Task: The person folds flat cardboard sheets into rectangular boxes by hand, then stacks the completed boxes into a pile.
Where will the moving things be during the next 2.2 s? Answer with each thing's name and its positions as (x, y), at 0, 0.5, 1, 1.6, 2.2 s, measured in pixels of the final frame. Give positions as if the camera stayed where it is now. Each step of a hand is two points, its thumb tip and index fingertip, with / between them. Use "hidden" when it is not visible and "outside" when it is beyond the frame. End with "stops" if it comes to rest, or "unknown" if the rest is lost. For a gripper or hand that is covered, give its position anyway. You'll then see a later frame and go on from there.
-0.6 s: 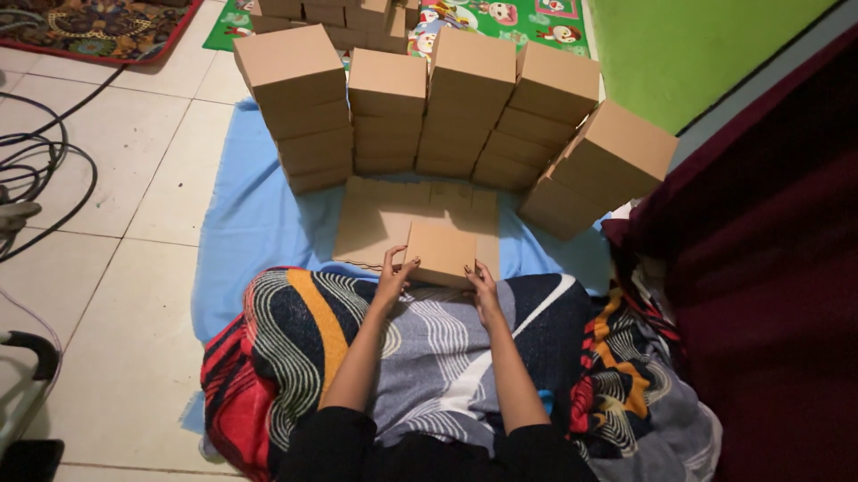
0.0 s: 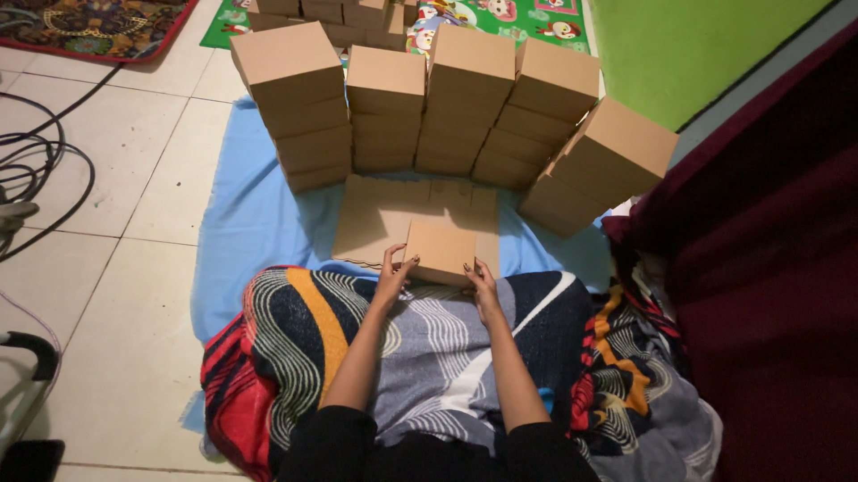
left hand: (418, 257)/(404, 245) (418, 256)/(404, 245) (420, 256)/(405, 245) (398, 252)/(389, 247) (402, 253)/(394, 248)
right hand: (465, 268)/(471, 256) (465, 268)/(472, 256) (465, 268)/(471, 255) (514, 280)/(523, 282) (490, 286)/(500, 289)

